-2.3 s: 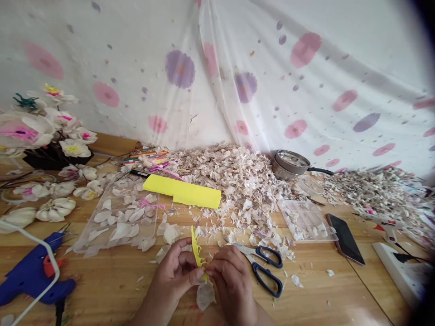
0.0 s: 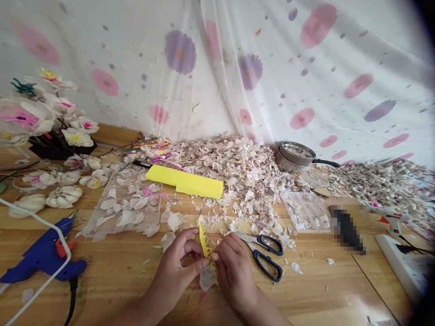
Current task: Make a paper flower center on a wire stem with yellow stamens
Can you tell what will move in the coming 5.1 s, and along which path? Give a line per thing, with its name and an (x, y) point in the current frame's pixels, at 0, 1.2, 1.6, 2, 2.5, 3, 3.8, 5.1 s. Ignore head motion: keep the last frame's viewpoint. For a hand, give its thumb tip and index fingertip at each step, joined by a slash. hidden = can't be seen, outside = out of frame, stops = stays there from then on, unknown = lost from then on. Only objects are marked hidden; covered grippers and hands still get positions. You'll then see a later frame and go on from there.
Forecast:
left hand: (209, 255)/(199, 233) (208, 251)/(201, 228) (211, 256)/(202, 231) (212, 259)/(203, 233) (211, 258)/(202, 232) (210, 256)/(199, 230) (207, 248)/(200, 228) (205, 244)/(197, 226)
right hand: (215, 250)/(215, 266) (214, 252)/(208, 258) (217, 253)/(218, 270) (215, 255)/(219, 272) (215, 252)/(220, 270) (215, 254)/(210, 262) (213, 251)/(213, 260) (210, 250)/(209, 261)

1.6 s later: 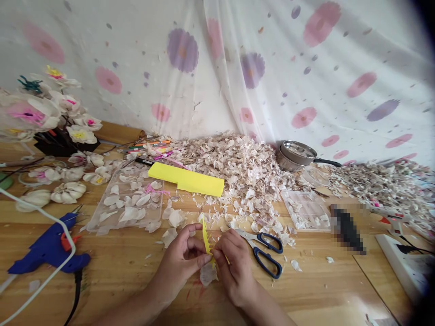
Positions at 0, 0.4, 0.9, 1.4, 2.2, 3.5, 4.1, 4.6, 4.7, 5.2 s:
left hand: (212, 252)/(202, 227) (213, 255)/(204, 229) (212, 253)/(203, 229) (211, 251)/(200, 227) (208, 244)/(201, 225) (206, 240)/(198, 223) (206, 240)/(199, 224) (207, 241)/(198, 223) stops
right hand: (217, 249)/(218, 265) (216, 250)/(220, 267) (216, 248)/(220, 265) (216, 250)/(210, 257) (213, 246)/(214, 255) (211, 245)/(210, 257) (211, 249)/(210, 249) (209, 246)/(202, 249) (210, 245)/(204, 246) (211, 247)/(209, 240)

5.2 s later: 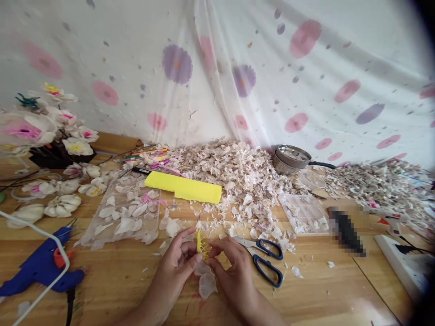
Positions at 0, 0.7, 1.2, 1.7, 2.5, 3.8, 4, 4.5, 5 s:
left hand: (202, 248)/(194, 229) (204, 251)/(195, 230) (204, 251)/(195, 229) stops
right hand: (209, 257)/(207, 249) (206, 256)/(199, 257) (211, 254)/(210, 267) (210, 255)/(204, 259) (210, 253)/(211, 267) (212, 255)/(214, 269) (212, 254)/(220, 274) (210, 261)/(200, 262) (210, 253)/(206, 264)

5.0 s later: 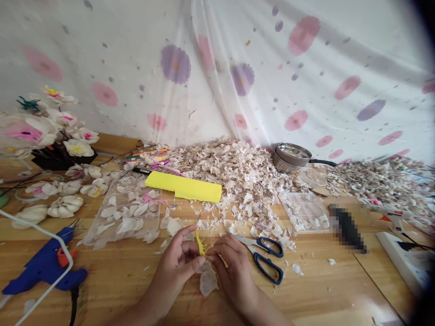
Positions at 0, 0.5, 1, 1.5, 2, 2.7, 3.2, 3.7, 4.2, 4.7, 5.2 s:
narrow fringed yellow paper strip: (200, 246) (204, 251) (202, 246) (201, 245) (202, 247) (208, 252) (206, 251) (206, 250) (207, 252) (192, 239) (198, 242)
left hand: (205, 253)/(196, 228) (207, 258)/(199, 233) (206, 252)/(197, 229) (206, 254)/(198, 228) (206, 255)/(197, 228) (208, 261)/(199, 232) (207, 256)/(197, 229) (208, 257)/(198, 230) (209, 259)/(200, 232) (196, 252)/(181, 231) (199, 246)/(188, 222)
right hand: (210, 251)/(207, 262) (214, 254)/(217, 272) (214, 259)/(210, 254) (212, 252)/(206, 260) (212, 252)/(209, 262) (212, 255)/(221, 274) (221, 260)/(214, 267) (215, 251)/(221, 268) (213, 251)/(220, 274) unknown

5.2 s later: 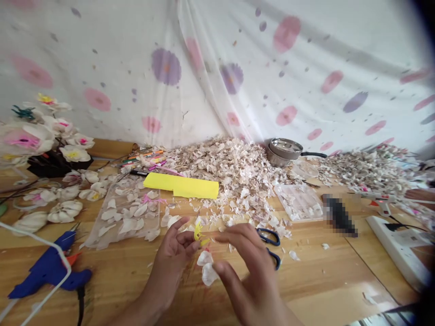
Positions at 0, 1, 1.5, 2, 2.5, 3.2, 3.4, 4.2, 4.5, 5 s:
narrow fringed yellow paper strip: (198, 235) (202, 239) (201, 239) (204, 245) (202, 240) (206, 239) (204, 241) (200, 239) (201, 239) (204, 242)
left hand: (199, 238)/(187, 218) (203, 243)/(193, 223) (203, 244)/(193, 224) (203, 250)/(198, 230) (203, 244)/(194, 224) (205, 245)/(200, 225) (205, 244)/(200, 225) (204, 241)/(200, 225) (205, 243)/(198, 226) (206, 248)/(199, 227)
right hand: (215, 257)/(216, 242) (214, 250)/(205, 248) (214, 244)/(210, 251) (211, 241)/(213, 259) (209, 253)/(203, 249) (211, 250)/(201, 252) (212, 250)/(203, 253) (212, 248)/(209, 252) (212, 247)/(211, 254) (211, 245)/(213, 260)

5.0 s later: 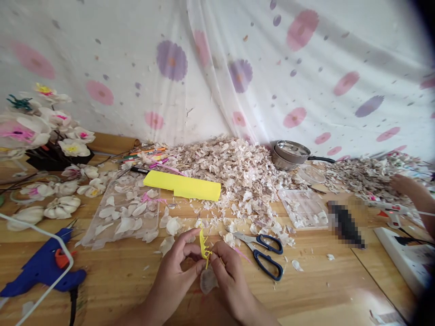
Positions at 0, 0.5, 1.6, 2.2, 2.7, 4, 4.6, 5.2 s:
right hand: (211, 251)/(212, 268) (211, 254)/(201, 254) (208, 254)/(207, 259) (211, 252)/(207, 256) (206, 261)/(207, 260) (207, 252)/(206, 252) (209, 248)/(211, 259) (212, 249)/(216, 265)

